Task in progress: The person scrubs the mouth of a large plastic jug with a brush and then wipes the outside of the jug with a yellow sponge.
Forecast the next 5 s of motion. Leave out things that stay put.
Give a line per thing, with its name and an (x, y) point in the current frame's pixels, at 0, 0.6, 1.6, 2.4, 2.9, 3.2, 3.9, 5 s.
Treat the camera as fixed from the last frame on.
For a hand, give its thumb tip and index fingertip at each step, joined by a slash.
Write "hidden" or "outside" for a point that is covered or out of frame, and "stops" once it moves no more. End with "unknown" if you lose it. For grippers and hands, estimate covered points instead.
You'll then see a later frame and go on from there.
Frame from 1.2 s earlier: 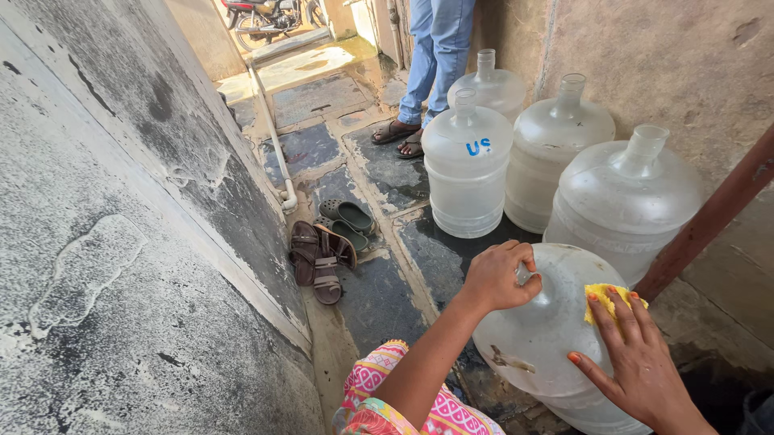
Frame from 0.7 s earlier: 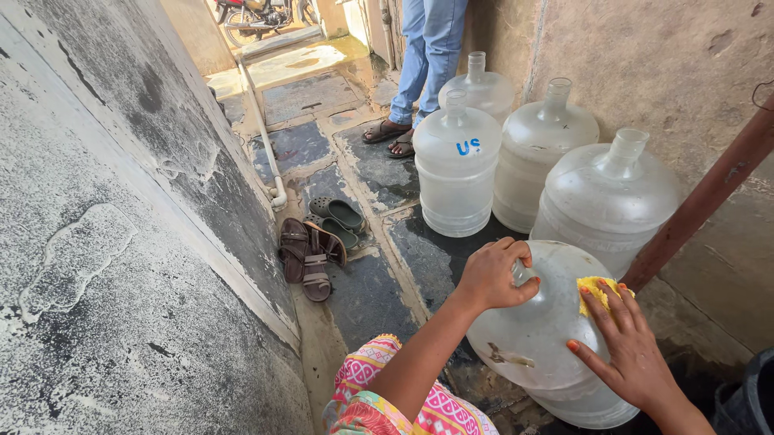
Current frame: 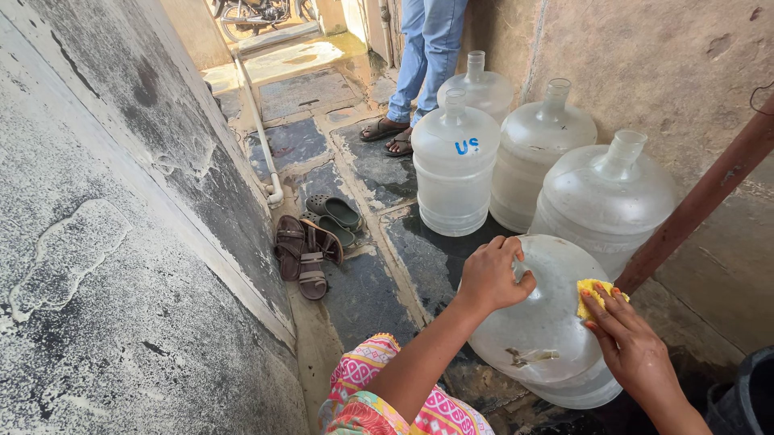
large clear plastic jug with torn label: (547, 321) (547, 322) (549, 322) (539, 309) (544, 308) (543, 304) (531, 298) (535, 298)
yellow sponge: (597, 297) (600, 301) (604, 300) (607, 306) (604, 287) (612, 323) (614, 325) (627, 338)
left hand: (526, 274)/(516, 257) (527, 275)/(517, 256) (521, 273)/(510, 256) (514, 258)/(500, 246) (513, 260)/(500, 249) (503, 254)/(490, 242) (468, 249)/(460, 240) (465, 239)/(458, 232)
right hand: (588, 325)/(584, 291) (589, 328)/(596, 290) (624, 327)/(606, 291) (625, 313)/(613, 300) (640, 311)/(611, 274) (623, 319)/(615, 310) (609, 329)/(614, 319) (666, 391)/(605, 367)

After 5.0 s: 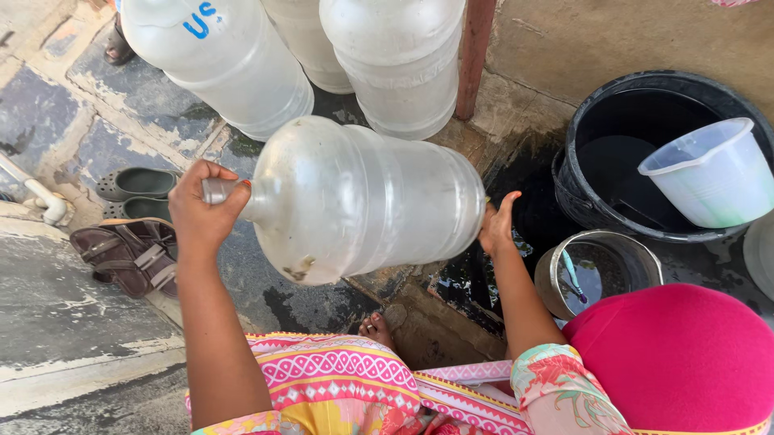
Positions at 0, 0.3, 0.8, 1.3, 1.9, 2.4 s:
yellow sponge: (471, 172) (476, 172) (468, 165) (485, 173) (436, 164) (364, 216)
left hand: (242, 186)/(228, 182) (241, 186)/(228, 186) (238, 190)/(223, 191) (244, 182)/(229, 183) (257, 182)/(239, 180) (260, 167)/(242, 172)
right hand: (520, 195)/(473, 197) (482, 171)/(473, 165) (461, 173)/(467, 166) (476, 179)/(481, 172) (430, 171)/(432, 152) (344, 289)/(349, 223)

